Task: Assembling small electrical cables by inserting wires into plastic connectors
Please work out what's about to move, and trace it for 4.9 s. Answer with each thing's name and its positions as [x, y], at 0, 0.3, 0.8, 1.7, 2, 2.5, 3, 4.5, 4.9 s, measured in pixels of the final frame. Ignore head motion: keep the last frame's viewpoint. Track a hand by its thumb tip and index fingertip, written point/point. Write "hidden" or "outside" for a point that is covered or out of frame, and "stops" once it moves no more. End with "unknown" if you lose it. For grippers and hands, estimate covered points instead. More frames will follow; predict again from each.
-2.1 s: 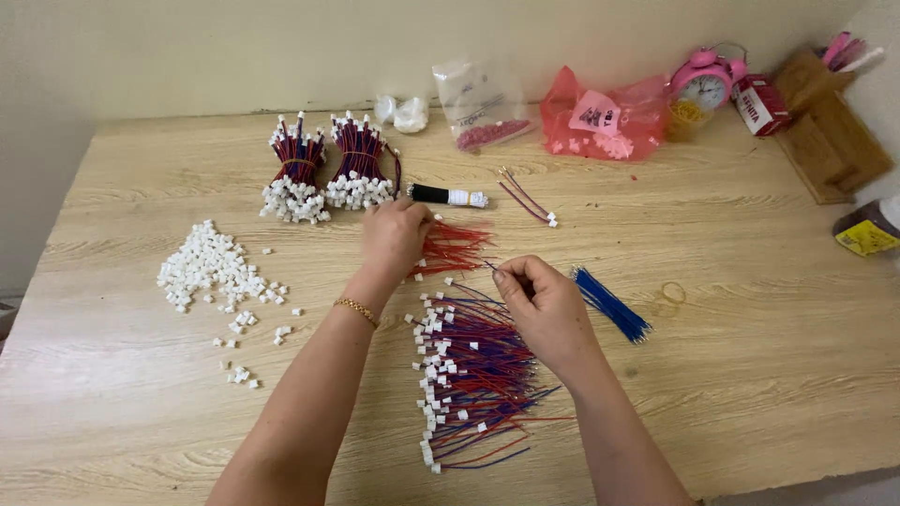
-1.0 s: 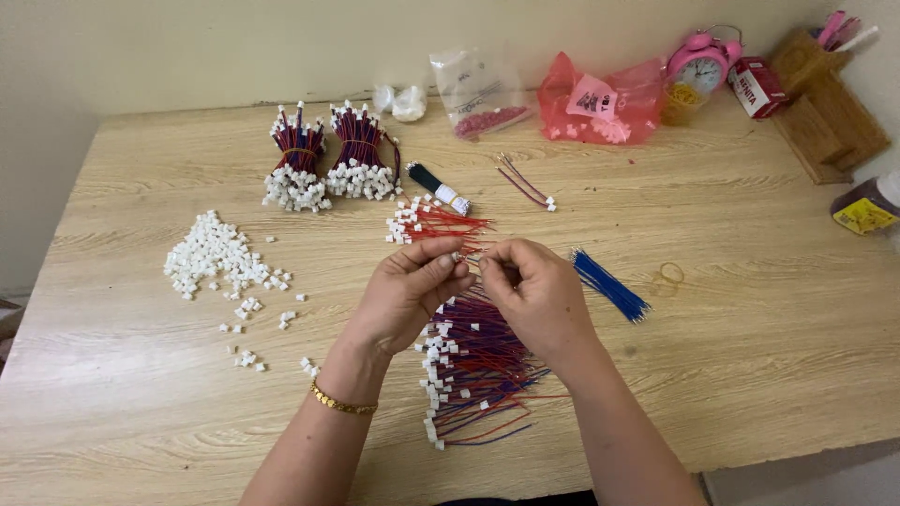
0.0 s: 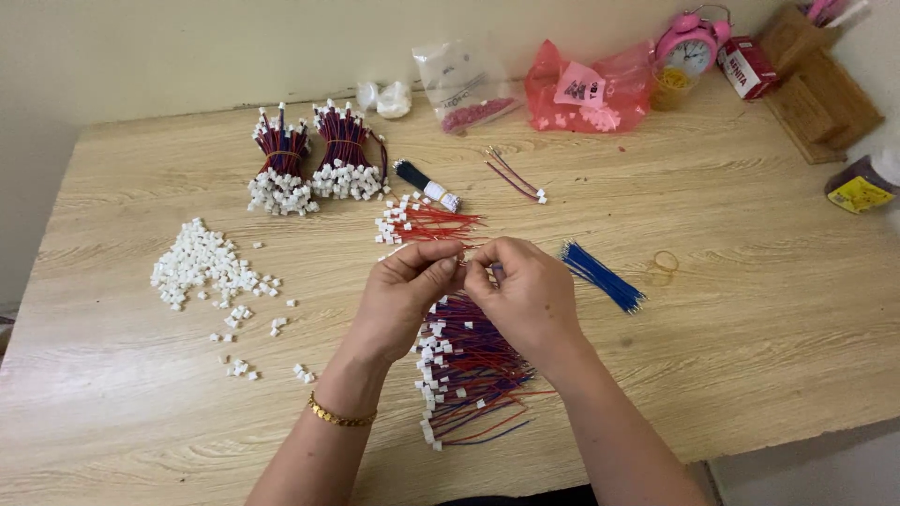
small bunch of blue wires: hidden hidden hidden hidden [579, 261] [606, 225] hidden [500, 262] [497, 275]
pile of red and blue cables: [472, 361] [472, 361] [472, 361] [481, 356] [483, 379] [481, 384] [474, 396] stops
red wire with white connector: [460, 261] [463, 261] [449, 294] hidden hidden hidden hidden hidden hidden
red wire with white connector: hidden hidden hidden hidden hidden hidden hidden [385, 210] [446, 279]
left hand: [450, 263]/[456, 248] [458, 264]/[465, 248] [440, 303]/[445, 296] [499, 339]/[476, 279] [495, 379]/[473, 313] [482, 356]/[462, 305] [476, 302]/[473, 248] [376, 222]/[376, 213] [425, 263]/[434, 261]
right hand: [475, 263]/[478, 266] [469, 267]/[472, 270] [454, 204]/[461, 200] [576, 256]/[598, 236] [582, 269]/[591, 267] [607, 232]/[604, 236] [466, 305]/[463, 305] [480, 268]/[477, 264] [472, 276]/[472, 272]

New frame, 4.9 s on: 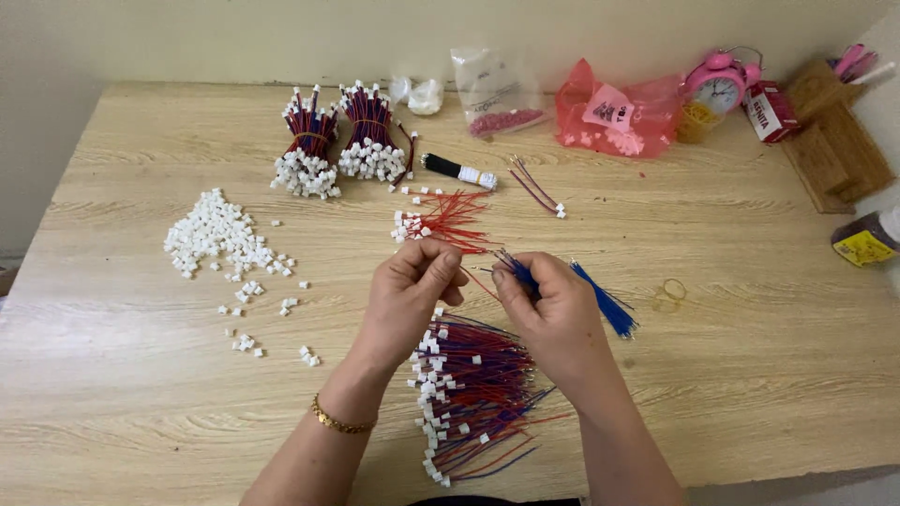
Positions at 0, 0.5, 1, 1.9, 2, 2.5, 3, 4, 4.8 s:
small bunch of blue wires: [523, 275] [515, 281] [511, 282] [511, 282] [511, 281] [509, 282] [567, 237] [516, 273] [522, 273]
left hand: [451, 255]/[459, 255] [462, 273]/[469, 267] [457, 274]/[470, 266] [461, 277]/[472, 269] [461, 277]/[472, 269] [473, 279]/[481, 276] [406, 247]/[403, 239] [476, 259]/[483, 246] [471, 269]/[476, 251]
right hand: [499, 273]/[499, 269] [494, 279]/[500, 274] [488, 282]/[496, 281] [493, 281]/[501, 283] [491, 283]/[498, 283] [490, 280]/[493, 285] [563, 243]/[547, 245] [498, 272]/[494, 272] [501, 280]/[502, 277]

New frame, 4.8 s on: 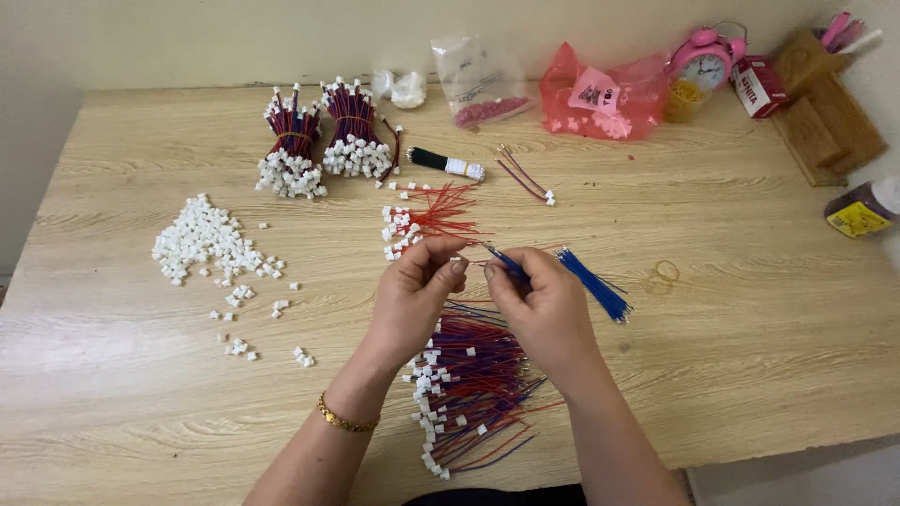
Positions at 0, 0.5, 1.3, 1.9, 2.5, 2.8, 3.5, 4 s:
small bunch of blue wires: [510, 266] [508, 264] [508, 276] [505, 273] [507, 261] [551, 222] [490, 236] [487, 253]
red wire with white connector: [460, 260] [469, 265] [468, 272] [468, 274] [470, 290] hidden hidden hidden
left hand: [460, 264]/[464, 245] [456, 267]/[462, 255] [459, 277]/[465, 261] [463, 278]/[467, 264] [462, 290]/[467, 278] [422, 242]/[432, 234] [391, 198]/[391, 195] [455, 255]/[460, 243]
right hand: [490, 274]/[491, 271] [491, 262]/[495, 262] [487, 272]/[489, 274] [485, 276]/[492, 277] [500, 260]/[490, 269] [547, 228]/[527, 232] [489, 242]/[483, 245] [484, 260]/[479, 257]

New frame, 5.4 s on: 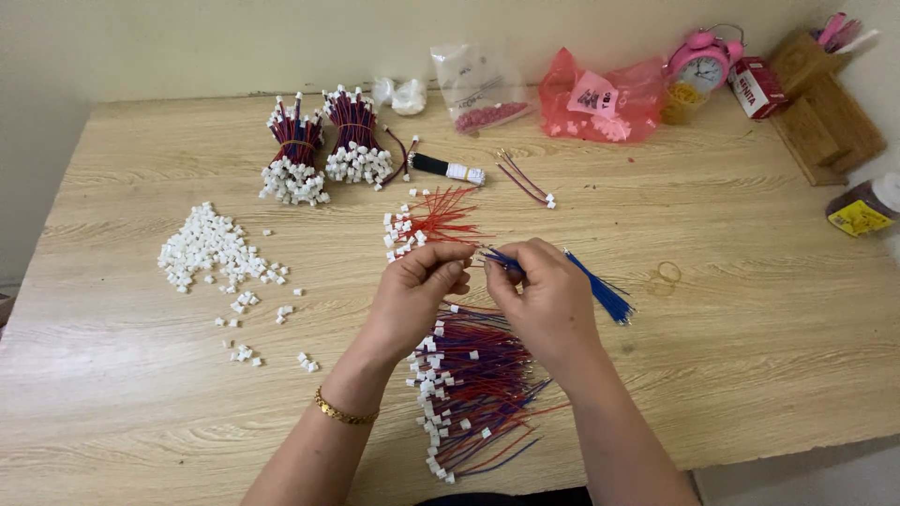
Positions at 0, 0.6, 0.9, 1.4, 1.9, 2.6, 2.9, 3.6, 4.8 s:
right hand: [490, 264]/[493, 263] [485, 276]/[490, 274] [488, 277]/[494, 274] [486, 278]/[490, 274] [487, 272]/[487, 271] [486, 276]/[490, 280] [484, 278]/[492, 280] [488, 281]/[487, 285] [491, 279]/[501, 281]

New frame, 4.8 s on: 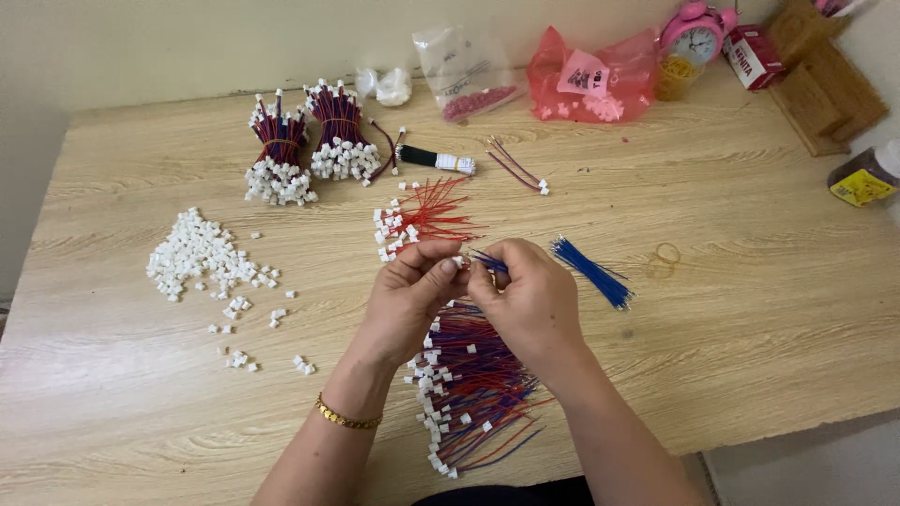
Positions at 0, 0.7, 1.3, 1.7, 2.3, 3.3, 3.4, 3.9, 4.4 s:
small bunch of blue wires: [492, 261] [488, 264] [531, 214] [476, 219] [469, 231] [488, 264] [489, 266] [493, 250] [491, 257]
red wire with white connector: hidden hidden hidden hidden [406, 192] [461, 252] [460, 253] [459, 256] [450, 256]
left hand: [451, 263]/[457, 247] [455, 267]/[461, 256] [438, 278]/[445, 264] [391, 196]/[389, 200] [393, 198]/[398, 191] [456, 254]/[464, 250] [457, 253]/[463, 250] [450, 258]/[460, 248] [438, 255]/[451, 242]
right hand: [476, 265]/[486, 267] [468, 265]/[472, 267] [515, 220]/[504, 231] [478, 225]/[477, 235] [473, 238]/[464, 240] [474, 265]/[471, 268] [476, 269]/[471, 269] [480, 250]/[481, 250] [471, 261]/[472, 262]

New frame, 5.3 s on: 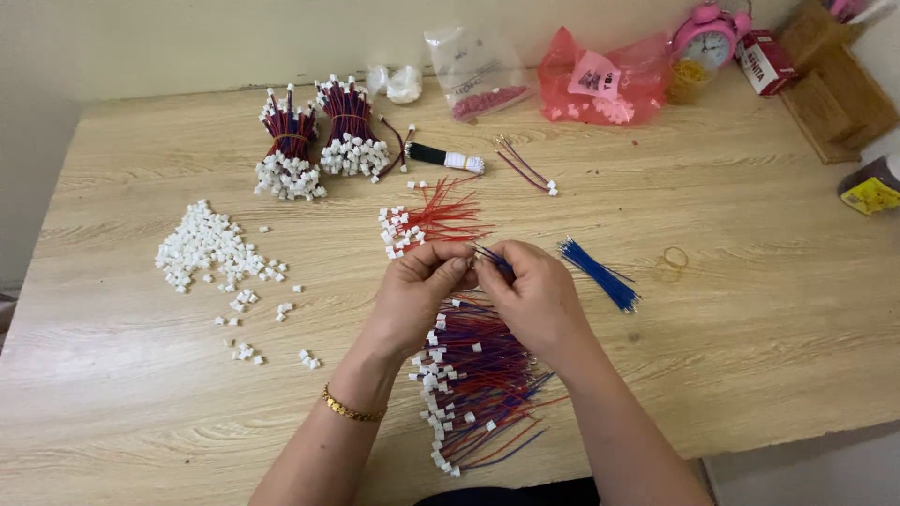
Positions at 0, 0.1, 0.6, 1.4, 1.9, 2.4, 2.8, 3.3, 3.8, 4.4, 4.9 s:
black wire bundle with white wrap: [446, 159] [446, 159] [446, 159] [430, 160] [428, 158] [428, 144] [446, 156] stops
small bunch of blue wires: [496, 260] [509, 252] [499, 222] [493, 246] [517, 204] [460, 166] [459, 173] [502, 249] [506, 257] [497, 256] [477, 262]
red wire with white connector: hidden hidden hidden [454, 198] [396, 201] [395, 223] [417, 220] [461, 250] [460, 262] [456, 263] [453, 263]
left hand: [463, 260]/[471, 250] [461, 261]/[468, 250] [410, 189]/[412, 178] [446, 203]/[448, 193] [383, 208]/[383, 198] [382, 228]/[386, 221] [408, 228]/[411, 214] [453, 257]/[458, 247] [443, 260]/[457, 249] stops
right hand: [480, 263]/[483, 267] [494, 252]/[488, 264] [498, 230]/[491, 242] [491, 250]/[486, 255] [489, 210]/[497, 205] [445, 182]/[464, 179] [457, 183]/[459, 191] [474, 257]/[470, 256] [479, 263]/[480, 262] [469, 264]/[473, 264] [455, 265]/[461, 271]

